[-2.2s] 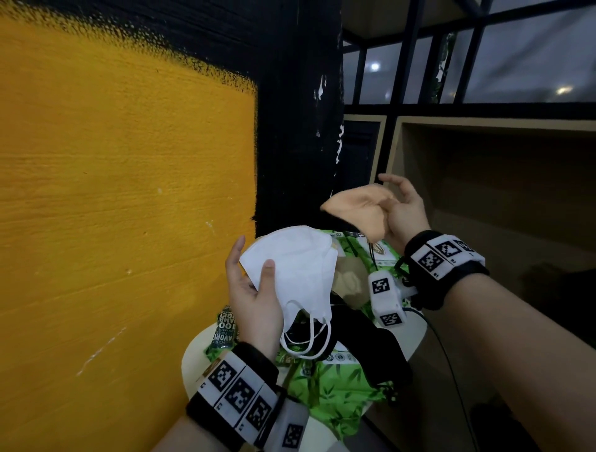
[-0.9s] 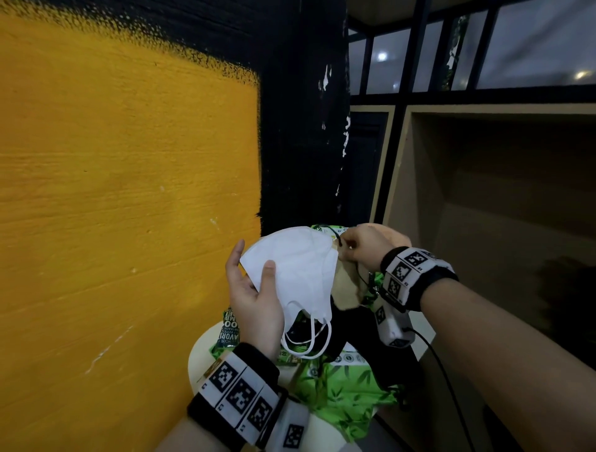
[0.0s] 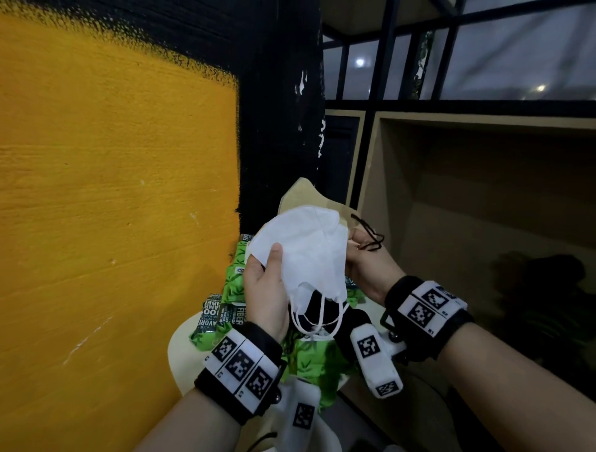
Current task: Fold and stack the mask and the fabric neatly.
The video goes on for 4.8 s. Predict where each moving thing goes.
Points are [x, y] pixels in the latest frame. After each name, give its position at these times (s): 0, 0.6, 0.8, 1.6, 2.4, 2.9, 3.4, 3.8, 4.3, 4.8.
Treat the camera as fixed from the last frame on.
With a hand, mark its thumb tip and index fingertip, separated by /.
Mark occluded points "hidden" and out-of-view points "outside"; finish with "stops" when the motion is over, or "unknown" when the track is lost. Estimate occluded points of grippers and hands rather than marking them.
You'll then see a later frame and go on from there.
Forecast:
stack of white face masks: [304, 250] [319, 274] [306, 271] [302, 265] [286, 292] [269, 289] [270, 279] [271, 278] [286, 275] [267, 268]
khaki face mask: [312, 198] [319, 229] [320, 233] hidden [244, 259] hidden hidden hidden hidden hidden
single white face mask: hidden [257, 251] [257, 251] [257, 251] [257, 251] [252, 244] [264, 219] [253, 274] [271, 287] hidden
left hand: [277, 244]/[286, 235] [298, 256]/[304, 248] [282, 255]/[288, 245] [277, 254]/[288, 246] [259, 278]/[257, 263] [246, 277]/[246, 266] [246, 271]/[263, 267] [251, 245]/[272, 262] [275, 267]/[252, 229] [257, 266]/[259, 260]
right hand: [328, 249]/[324, 241] [324, 228]/[315, 210] [335, 237]/[332, 235] [318, 257]/[309, 243] [317, 248]/[311, 243] [293, 262]/[280, 256] [314, 218]/[301, 221] [296, 271]/[276, 265] [299, 271]/[303, 237] [330, 285]/[337, 272]

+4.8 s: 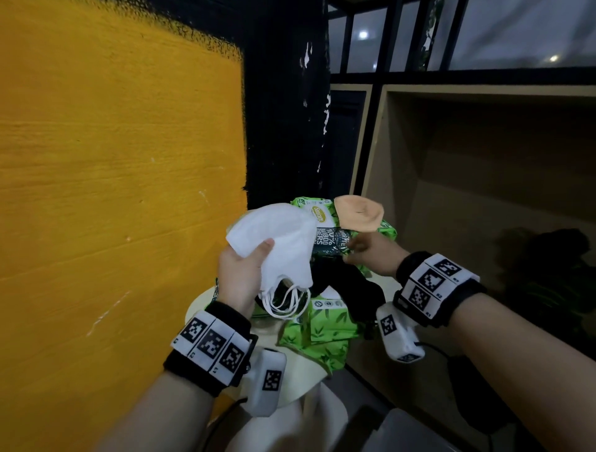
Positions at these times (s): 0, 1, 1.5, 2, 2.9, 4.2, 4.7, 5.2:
stack of white face masks: [279, 240] [308, 249] [335, 258] [331, 256] [330, 245] [325, 243] [341, 253] [351, 259]
peach fabric mask: [359, 212] [359, 212] [359, 212] [359, 212] [359, 212] [355, 209] [354, 205] [344, 210]
khaki face mask: hidden hidden hidden hidden [301, 212] [290, 220] [307, 222] [318, 222]
black face mask: [349, 282] [365, 256] [357, 217] hidden hidden hidden hidden hidden
left hand: [270, 238]/[272, 233] [292, 239]/[299, 228] [320, 250]/[329, 239] [317, 248]/[325, 239] [323, 241]/[296, 217] [315, 245]/[302, 227] [330, 249]/[337, 236] [337, 253]/[344, 236]
right hand: [340, 257]/[345, 246] [373, 234]/[359, 235] [372, 232]/[369, 233] [371, 249]/[368, 245] [342, 243]/[335, 226] [364, 216]/[359, 190] [365, 199]/[361, 180] [370, 220]/[369, 213]

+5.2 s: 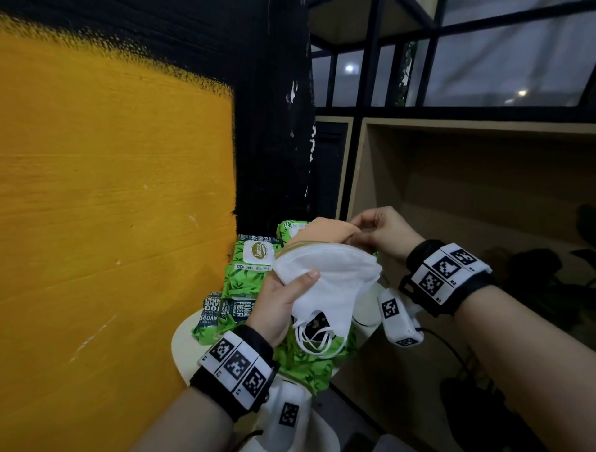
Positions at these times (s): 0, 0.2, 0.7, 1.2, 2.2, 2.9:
stack of white face masks: [329, 279] [327, 282] [319, 273] [316, 258] [314, 257] [370, 296]
peach fabric mask: [324, 233] [355, 240] [355, 233] hidden hidden hidden
khaki face mask: [298, 245] [297, 248] [281, 240] hidden hidden [352, 253]
left hand: [317, 273]/[322, 258] [315, 276]/[322, 261] [312, 268]/[309, 251] [304, 251]/[308, 242] [304, 249]/[308, 241] [357, 280]/[347, 247]
right hand: [348, 242]/[346, 236] [365, 226]/[362, 226] [380, 230]/[359, 232] [341, 245]/[342, 242] [344, 260]/[340, 248] [376, 282]/[368, 266]

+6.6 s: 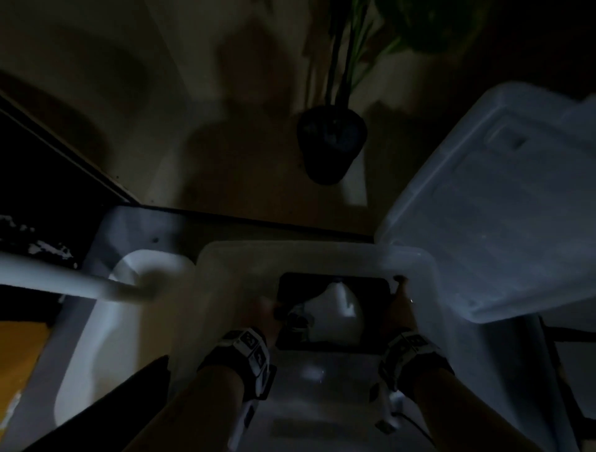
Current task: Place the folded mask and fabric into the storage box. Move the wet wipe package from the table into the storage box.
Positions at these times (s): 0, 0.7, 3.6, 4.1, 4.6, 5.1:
stack of white face masks: [332, 315] [301, 225] [254, 316] stops
small dark plastic tray: [333, 312] [279, 243] [249, 323] stops
left hand: [278, 310]/[282, 319] outside [186, 337]/[175, 311] outside unknown

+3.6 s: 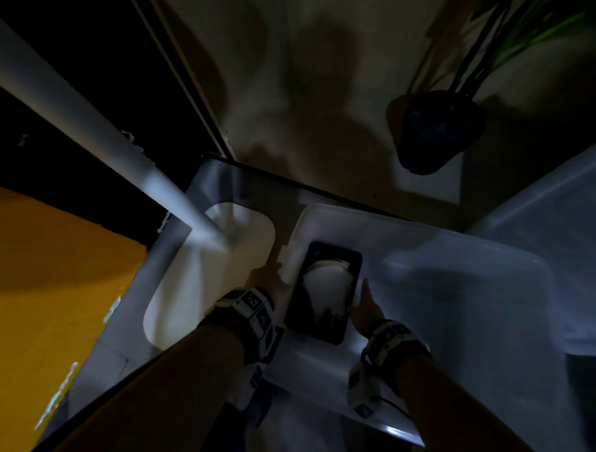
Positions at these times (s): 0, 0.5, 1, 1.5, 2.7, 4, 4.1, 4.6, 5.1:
left hand: [287, 282]/[276, 259] [210, 301]/[207, 247] unknown
right hand: [341, 302]/[357, 279] [405, 221]/[421, 173] unknown

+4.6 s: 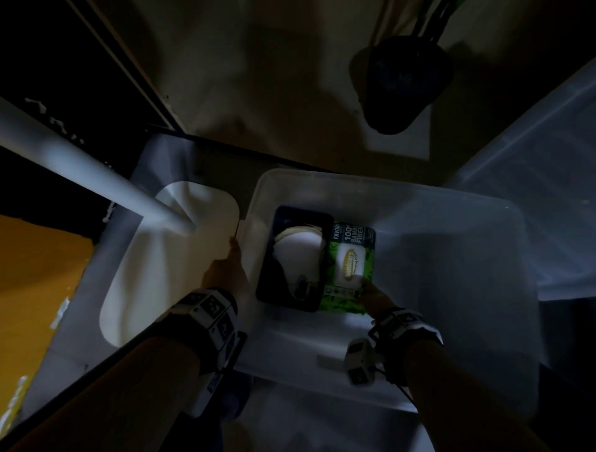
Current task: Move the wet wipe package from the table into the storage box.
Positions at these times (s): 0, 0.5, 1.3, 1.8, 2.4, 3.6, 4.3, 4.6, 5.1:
left hand: [242, 276]/[229, 232] [227, 261]/[216, 219] unknown
right hand: [359, 295]/[358, 278] [348, 274]/[347, 261] unknown

